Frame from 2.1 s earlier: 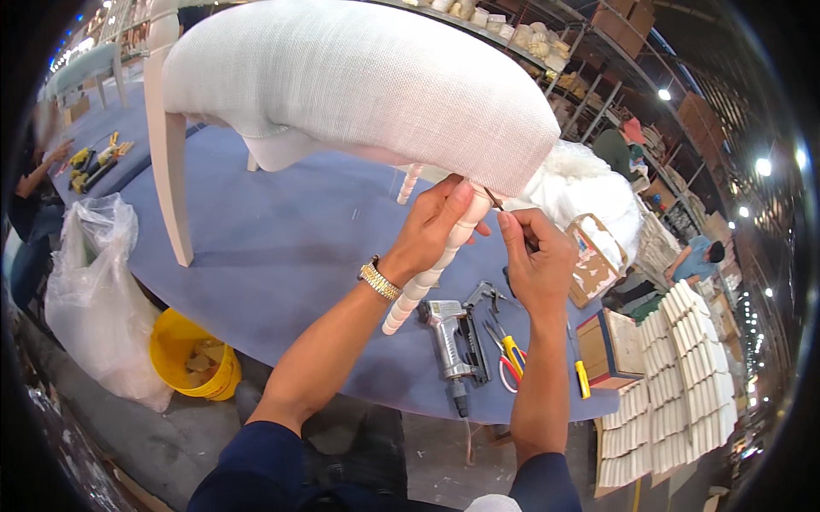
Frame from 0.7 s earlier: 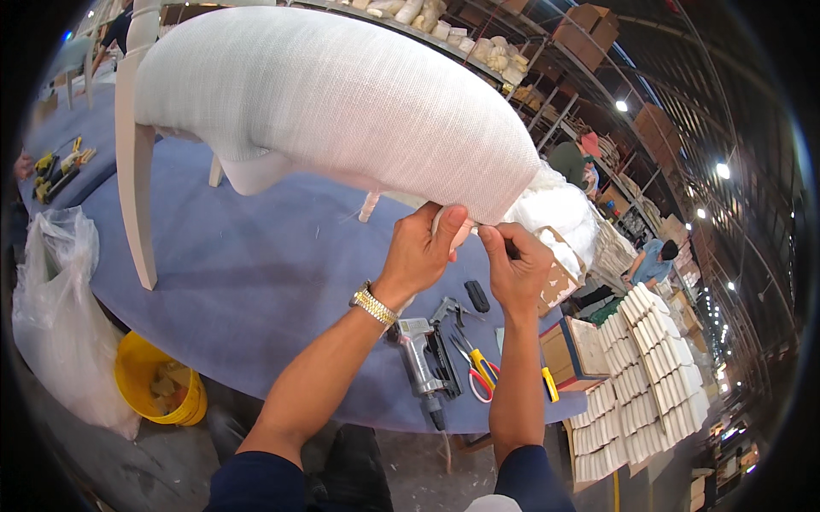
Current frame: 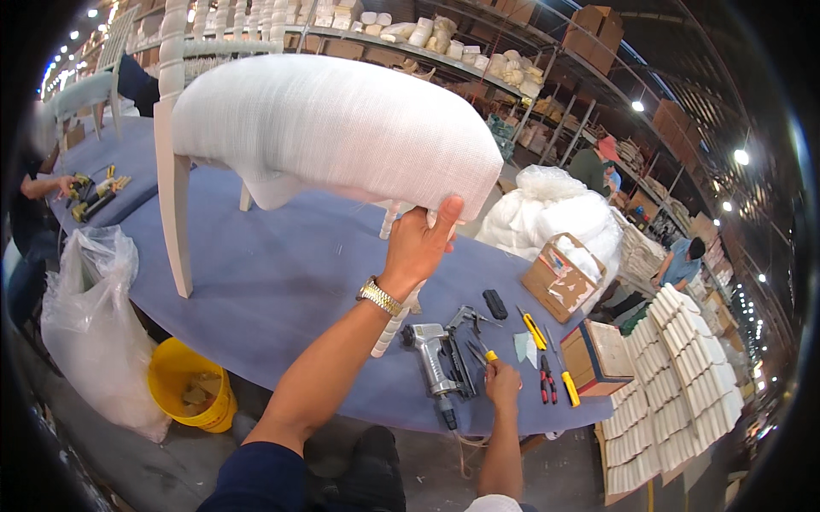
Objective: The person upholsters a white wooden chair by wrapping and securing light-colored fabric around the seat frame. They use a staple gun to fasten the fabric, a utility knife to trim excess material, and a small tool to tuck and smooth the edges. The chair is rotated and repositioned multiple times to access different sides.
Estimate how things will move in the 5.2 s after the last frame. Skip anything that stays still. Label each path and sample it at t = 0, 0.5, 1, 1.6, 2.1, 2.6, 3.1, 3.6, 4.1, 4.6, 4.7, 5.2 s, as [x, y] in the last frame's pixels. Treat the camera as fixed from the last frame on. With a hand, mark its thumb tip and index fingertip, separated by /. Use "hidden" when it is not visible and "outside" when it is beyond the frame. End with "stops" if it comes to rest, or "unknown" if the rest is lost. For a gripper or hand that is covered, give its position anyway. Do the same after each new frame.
white wooden chair with upholstered seat: [333, 128] [329, 127] [344, 125] [343, 119] [353, 132] [310, 127] [341, 83] [314, 97] [312, 103] [316, 105] [316, 103] [334, 84]
thin metal tucking tool: [479, 355] [475, 356] [470, 358] [470, 358] [470, 358] [454, 344] [498, 228] [371, 129] [353, 121] [354, 116] [377, 116] [374, 161]
left hand: [455, 201]/[447, 233] [459, 218]/[432, 229] [237, 112]/[221, 75] [253, 113]/[233, 17] [252, 94]/[243, 77] [249, 95]/[216, 48] [366, 195]/[303, 109] [390, 172]/[354, 118] [386, 172]/[351, 118] [393, 174]/[358, 119] [385, 198]/[359, 125] [319, 218]/[346, 212]
right hand: [489, 365]/[490, 366] [442, 296]/[447, 281] [478, 221]/[406, 224] [342, 224]/[296, 225] [313, 306]/[317, 289] [450, 341]/[454, 341] [491, 245]/[493, 237] [396, 170]/[401, 160] [385, 169]/[395, 158] [371, 179]/[384, 172] [393, 180]/[409, 176] [373, 241]/[390, 247]

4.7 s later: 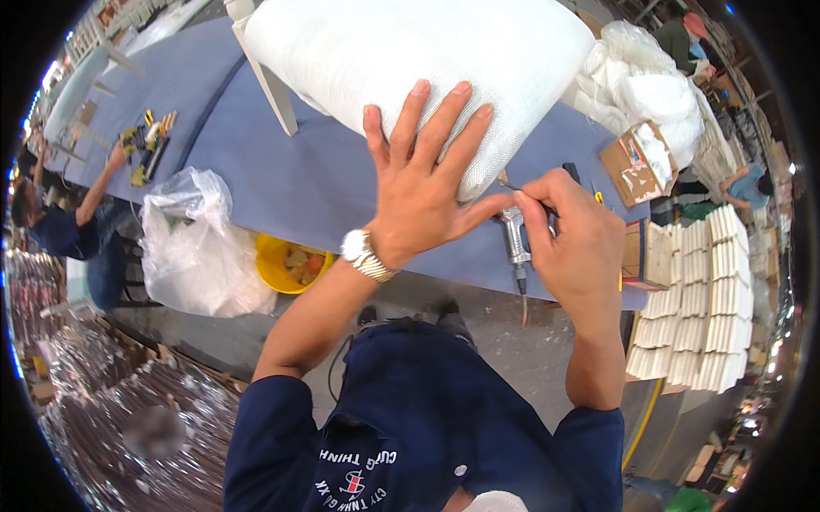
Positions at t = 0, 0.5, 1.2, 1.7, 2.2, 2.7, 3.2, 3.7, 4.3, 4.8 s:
white wooden chair with upholstered seat: [420, 61] [438, 37] [534, 93] [417, 57] outside outside outside outside [404, 70] [420, 81]
thin metal tucking tool: [523, 193] [515, 260] [494, 274] [562, 256] hidden hidden hidden [581, 258] stops
left hand: [509, 193]/[484, 114] [455, 206]/[475, 195] [431, 67]/[473, 46] [423, 192]/[410, 185] [344, 129]/[339, 133] outside/[224, 6] outside [177, 43]/[148, 40] [379, 177]/[368, 175] [383, 223]/[364, 183]
right hand: [521, 198]/[535, 203] [505, 258]/[516, 267] [481, 270]/[486, 266] [560, 255]/[562, 253] [545, 94]/[551, 80] outside outside [585, 96]/[582, 95] [532, 176]/[527, 174] [491, 240]/[481, 241]

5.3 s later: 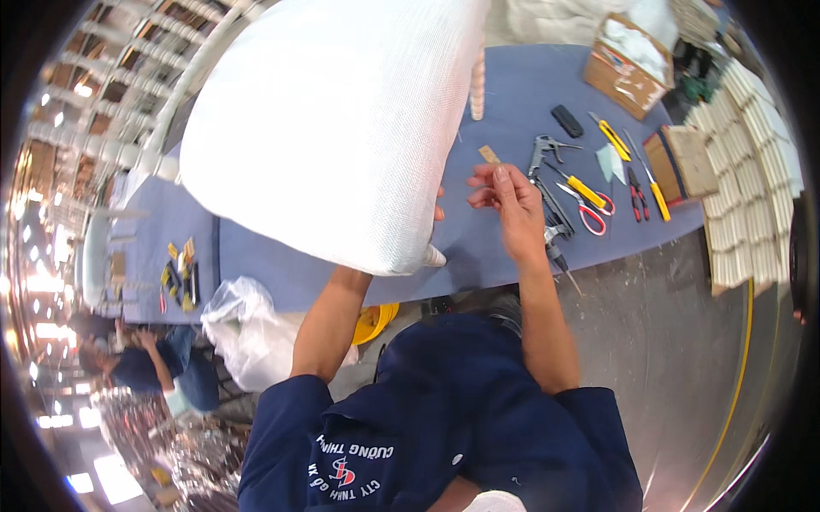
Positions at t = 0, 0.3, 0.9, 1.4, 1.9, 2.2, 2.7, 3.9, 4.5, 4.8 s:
white wooden chair with upholstered seat: [336, 128] [337, 117] [336, 114] [349, 112] [328, 129] [334, 129] [335, 113] [304, 146] [305, 159] [321, 160]
silver pneumatic staple gun: [553, 224] [553, 224] [553, 224] [553, 224] [553, 224] [552, 209] [533, 222] [482, 268] [502, 251] [490, 243]
left hand: [372, 183]/[430, 189] [357, 165]/[415, 170] [405, 201]/[435, 181] [386, 199]/[418, 192] [421, 238]/[402, 230] [393, 217]/[398, 221] [349, 207]/[373, 217] [317, 244]/[337, 250] [329, 230]/[342, 249] [351, 228]/[357, 248]
right hand: [498, 169]/[475, 171] [544, 138]/[508, 118] [501, 128]/[492, 97] [480, 186]/[477, 165] [550, 217]/[537, 224] [555, 211]/[560, 213] [520, 242]/[524, 229] [438, 266]/[432, 241] [456, 263]/[440, 247] [450, 264]/[428, 239]

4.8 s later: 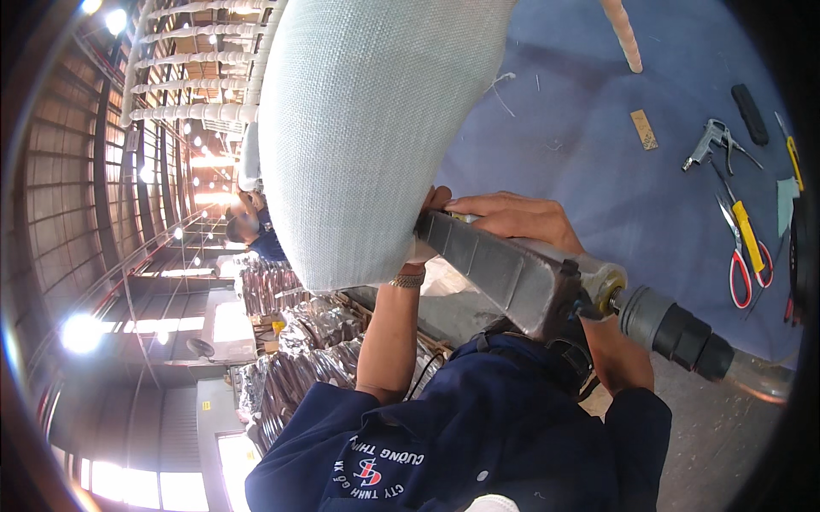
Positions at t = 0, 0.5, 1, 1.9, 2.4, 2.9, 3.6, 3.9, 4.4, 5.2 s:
white wooden chair with upholstered seat: [365, 122] [365, 117] [390, 81] [263, 83] [229, 68] [209, 77] [201, 81] [197, 93] [194, 103] [196, 95]
thin metal tucking tool: [773, 269] [773, 269] [773, 269] hidden hidden [619, 21] [205, 169] [206, 175] [204, 182] [209, 171]
silver pneumatic staple gun: [519, 275] [505, 291] [658, 298] [654, 226] stops
left hand: [390, 198]/[403, 216] [385, 198]/[399, 207] [404, 216]/[435, 213] [322, 186]/[333, 180] [256, 158]/[270, 154] [237, 156]/[236, 169] [204, 177]/[223, 156] [204, 184]/[225, 160] [204, 186]/[226, 164] [204, 177]/[223, 164]
right hand: [483, 272]/[463, 234] [473, 272]/[463, 237] [639, 271]/[649, 264] [772, 222]/[787, 221] unknown

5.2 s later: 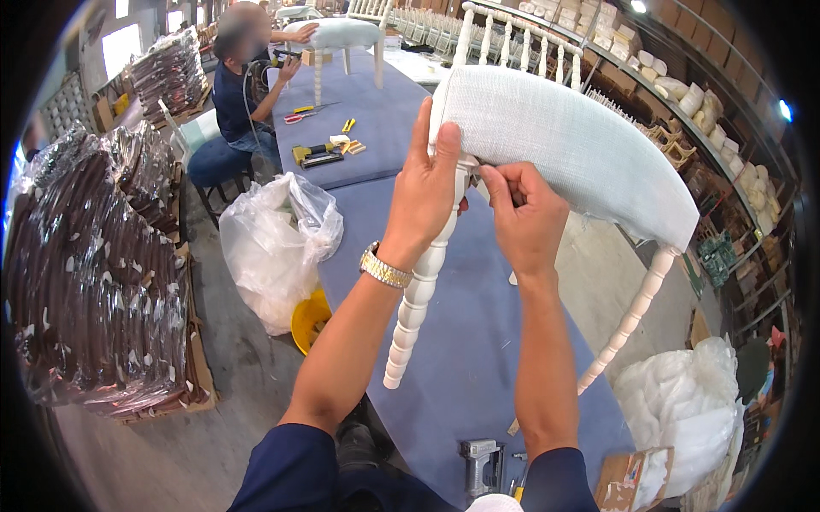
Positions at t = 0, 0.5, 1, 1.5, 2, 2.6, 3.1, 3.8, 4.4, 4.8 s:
white wooden chair with upholstered seat: [570, 147] [568, 147] [564, 151] [520, 263] [524, 270] [533, 293] [501, 269] [501, 261] stops
thin metal tucking tool: [487, 177] [478, 178] [657, 269] [624, 392] [604, 391] [633, 463] [449, 387] [443, 377] [434, 381] [476, 394]
left hand: [449, 124]/[427, 110] [464, 146]/[421, 121] [479, 151]/[418, 121] [454, 380]/[360, 276] [450, 379]/[398, 300] [464, 377]/[472, 295] [475, 379]/[495, 320] [475, 389]/[497, 329] [476, 384]/[496, 352] [460, 371]/[478, 366]
right hand: [483, 172]/[491, 181] [480, 175]/[488, 185] [645, 270]/[636, 280] [643, 390]/[638, 374] [621, 385]/[611, 378] [635, 463]/[623, 468] [453, 405]/[463, 425] [450, 395]/[458, 405] [446, 407]/[448, 410] [478, 411]/[493, 421]

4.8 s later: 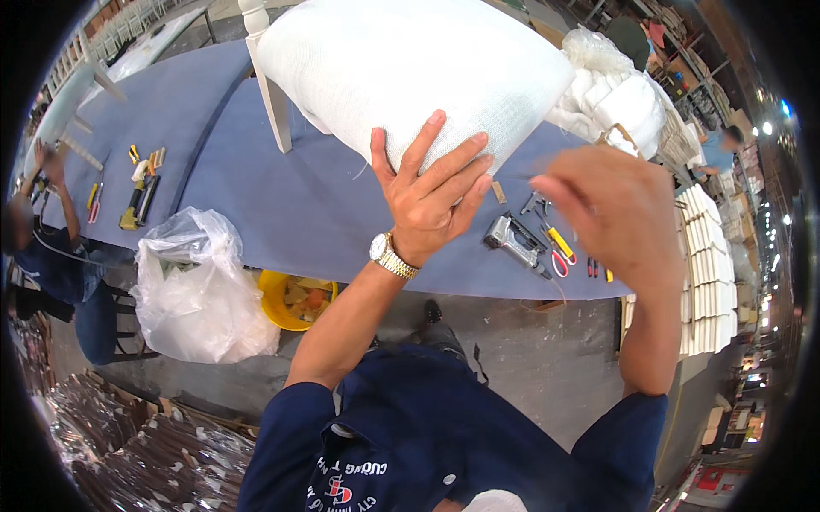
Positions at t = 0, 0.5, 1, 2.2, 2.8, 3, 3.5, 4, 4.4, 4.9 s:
white wooden chair with upholstered seat: [416, 70] [456, 79] [511, 114] [459, 95] [454, 99] [454, 97] [460, 84] [457, 84] [482, 86] [403, 76]
thin metal tucking tool: [530, 179] [526, 273] [493, 274] [454, 226] [466, 234] [458, 232] [447, 233] [524, 258] [590, 158] [529, 111]
left hand: [480, 182]/[486, 167] [411, 221]/[471, 204] [474, 201]/[441, 93] [474, 200]/[400, 141] [471, 208]/[402, 157] [466, 205]/[396, 159] [461, 203]/[400, 157] [478, 197]/[450, 152] [334, 164]/[332, 95] [434, 190]/[347, 186]
right hand: [549, 188]/[563, 186] [527, 275]/[529, 278] [488, 278]/[489, 279] [460, 237]/[471, 248] [474, 248]/[485, 255] [465, 244]/[474, 247] [459, 247]/[464, 244] [520, 255]/[519, 260] [604, 140]/[587, 129] [541, 93]/[526, 90]

